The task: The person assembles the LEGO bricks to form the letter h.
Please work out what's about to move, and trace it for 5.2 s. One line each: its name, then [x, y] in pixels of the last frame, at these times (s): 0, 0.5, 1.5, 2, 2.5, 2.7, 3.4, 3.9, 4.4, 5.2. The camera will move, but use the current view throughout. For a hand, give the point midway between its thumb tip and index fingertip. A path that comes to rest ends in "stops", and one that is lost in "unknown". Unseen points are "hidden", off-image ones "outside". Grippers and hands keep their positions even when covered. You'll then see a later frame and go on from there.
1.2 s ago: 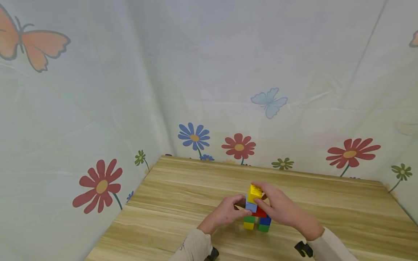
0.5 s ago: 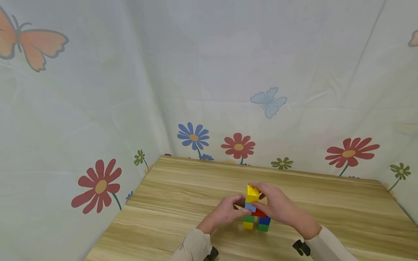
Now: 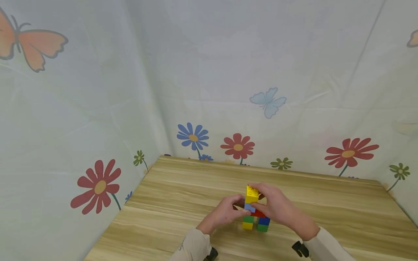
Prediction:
yellow LEGO brick: [252, 194] [252, 194] [251, 195] [251, 195] [251, 195] [251, 195] [251, 195] [251, 197] [251, 192] [254, 184]
right hand: [244, 195] [244, 194] [243, 194] [243, 194] [243, 194] [245, 193] [256, 206] [258, 211] [259, 209] [258, 205]

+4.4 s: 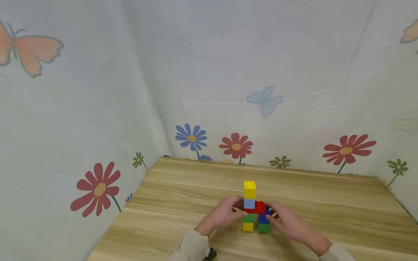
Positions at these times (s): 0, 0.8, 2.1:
yellow LEGO brick: [250, 191] [252, 183] hidden

